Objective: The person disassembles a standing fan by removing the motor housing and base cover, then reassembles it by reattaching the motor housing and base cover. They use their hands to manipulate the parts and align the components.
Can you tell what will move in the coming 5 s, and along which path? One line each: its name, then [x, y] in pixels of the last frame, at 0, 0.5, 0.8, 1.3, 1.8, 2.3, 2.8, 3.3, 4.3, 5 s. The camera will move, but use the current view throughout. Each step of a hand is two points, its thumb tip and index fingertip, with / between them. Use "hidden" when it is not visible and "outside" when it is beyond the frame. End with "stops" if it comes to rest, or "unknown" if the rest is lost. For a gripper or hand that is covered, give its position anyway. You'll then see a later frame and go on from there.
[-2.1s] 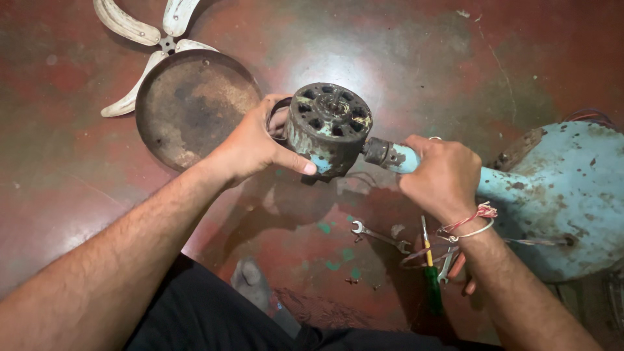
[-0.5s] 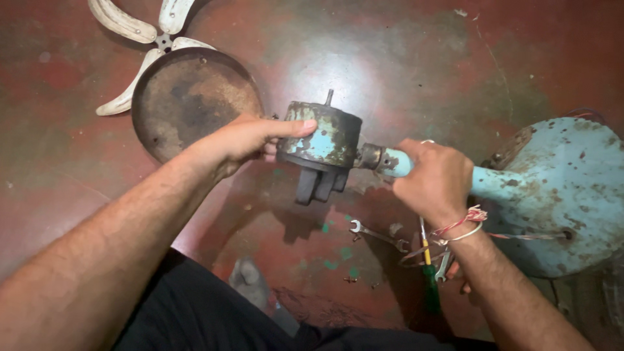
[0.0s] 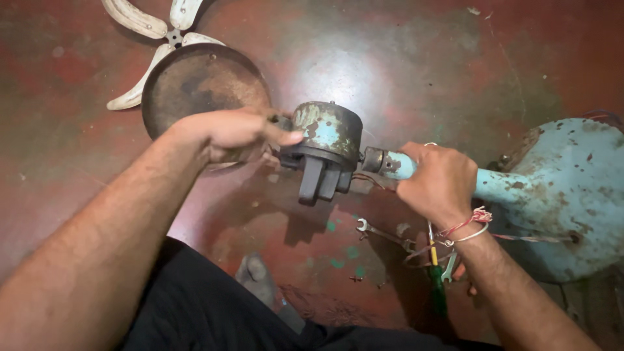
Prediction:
fan motor housing with chipped blue paint: [324, 141] [326, 128] [317, 141] [313, 146] [311, 153] [317, 147] [312, 158] [309, 160] [305, 168] [307, 173]
light blue fan stand with round base: [536, 192] [536, 195] [533, 196] [529, 198] [525, 193] [532, 197] [528, 197] [524, 196] [515, 194] [515, 190]
left hand: [302, 133]/[305, 133] [293, 109]/[290, 131] [291, 101]/[275, 141] [288, 107]/[272, 154] [297, 119]/[308, 138] [302, 159]/[304, 133] [305, 131]/[297, 162] [304, 118]/[286, 170] [307, 124]/[285, 178] [310, 133]/[292, 185]
right hand: [394, 173]/[396, 153] [408, 167]/[402, 146] [401, 170]/[397, 152] [397, 172]/[394, 154] [399, 173]/[390, 155] [395, 172]/[394, 153] [381, 176]/[388, 160] [371, 177]/[384, 163] [370, 181]/[377, 168] [380, 187]/[379, 172]

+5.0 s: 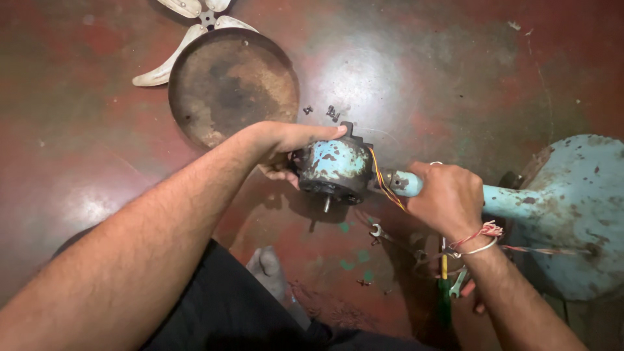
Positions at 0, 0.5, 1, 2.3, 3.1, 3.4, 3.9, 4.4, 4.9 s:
fan motor housing with chipped blue paint: [335, 167] [343, 170] [350, 161] [361, 180] [366, 182] [367, 186] [364, 190] [297, 174] [302, 174]
light blue fan stand with round base: [546, 207] [543, 208] [540, 211] [544, 193] [544, 192] [542, 195] [543, 198] stops
left hand: [345, 127]/[318, 176] [365, 141]/[319, 149] [335, 211]/[346, 133] [339, 225]/[346, 160] [341, 208]/[346, 162] [346, 190]/[350, 163] [334, 214]/[347, 167] [343, 190]/[348, 165] [343, 185]/[347, 163]
right hand: [406, 189]/[407, 174] [398, 188]/[414, 181] [407, 197]/[410, 187] [414, 192]/[412, 181] [418, 191]/[414, 177] [412, 193]/[407, 178] [412, 193]/[413, 184] stops

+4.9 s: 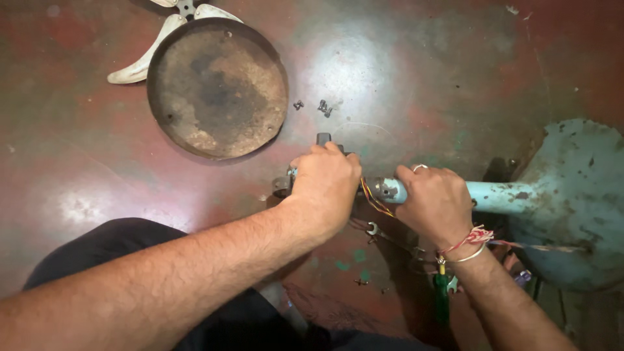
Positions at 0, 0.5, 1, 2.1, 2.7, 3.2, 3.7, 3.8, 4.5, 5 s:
fan motor housing with chipped blue paint: [290, 177] [290, 174] [291, 176] [353, 200] [357, 197] [364, 188] [364, 187] [363, 188] [357, 200] [358, 202]
light blue fan stand with round base: [536, 199] [534, 204] [532, 196] [539, 197] [553, 202] [551, 209] stops
left hand: [333, 188]/[337, 165] [333, 195]/[334, 171] [337, 195]/[336, 170] [334, 214]/[341, 175] [336, 220]/[341, 175] [341, 219]/[346, 170] [340, 215]/[343, 172] stops
right hand: [402, 196]/[404, 186] [399, 196]/[404, 187] [396, 193]/[403, 183] [405, 207]/[414, 178] [420, 215]/[430, 187] [410, 249]/[418, 237] [398, 248]/[400, 244] [391, 249]/[390, 245] [365, 254]/[365, 244] [402, 203]/[406, 191]

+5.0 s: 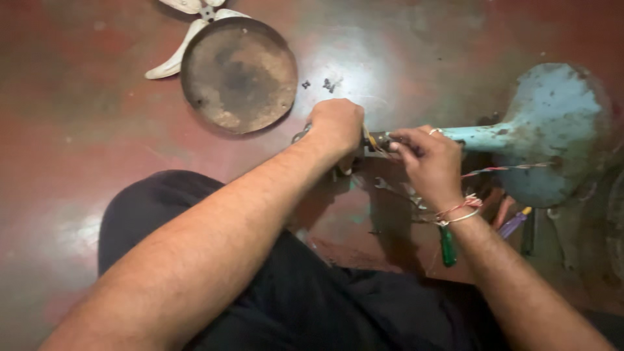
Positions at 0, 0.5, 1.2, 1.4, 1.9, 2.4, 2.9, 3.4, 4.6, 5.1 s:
fan motor housing with chipped blue paint: [355, 156] [355, 157] [355, 155] [356, 154] [355, 152] [356, 151] [356, 145] stops
right hand: [390, 145]/[392, 134] [384, 147]/[383, 136] [388, 146]/[387, 133] [388, 143]/[389, 136] [387, 147]/[390, 130] [387, 146]/[389, 130] [387, 144]/[388, 133] [381, 144]/[396, 135] [377, 140]/[365, 112] [392, 142]/[388, 135]

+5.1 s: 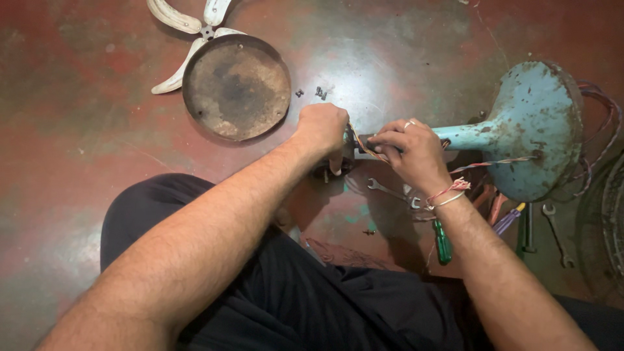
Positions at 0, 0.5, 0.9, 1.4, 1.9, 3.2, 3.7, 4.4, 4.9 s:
small silver open-end wrench: [393, 193] [393, 193] [393, 193] [393, 193] [393, 193] [376, 182] [348, 187] [387, 152] [386, 154]
left hand: [331, 172]/[330, 138] [331, 172]/[331, 137] [331, 171]/[330, 136] [332, 172]/[332, 133] [332, 173]/[330, 135] [334, 170]/[335, 132] [334, 172]/[334, 135] [332, 179]/[344, 131] [333, 178]/[346, 124]
right hand: [380, 147]/[374, 140] [373, 149]/[376, 139] [375, 148]/[375, 139] [377, 147]/[376, 140] [374, 147]/[375, 140] [389, 179]/[389, 180] [364, 189]/[360, 182] [389, 155]/[389, 144] [385, 155]/[387, 145]

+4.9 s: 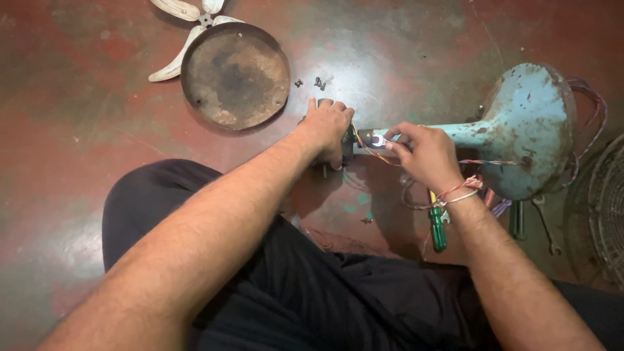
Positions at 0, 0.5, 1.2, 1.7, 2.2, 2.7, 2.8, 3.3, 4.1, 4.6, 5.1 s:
right hand: [387, 145]/[389, 135] [382, 146]/[388, 145] [388, 138]/[392, 132] [390, 134]/[389, 133] [384, 142]/[394, 138] [391, 139]/[394, 135] [391, 139]/[393, 134] [387, 143]/[392, 141] [391, 142]/[394, 138] [387, 136]/[389, 130] [386, 146]/[399, 145]

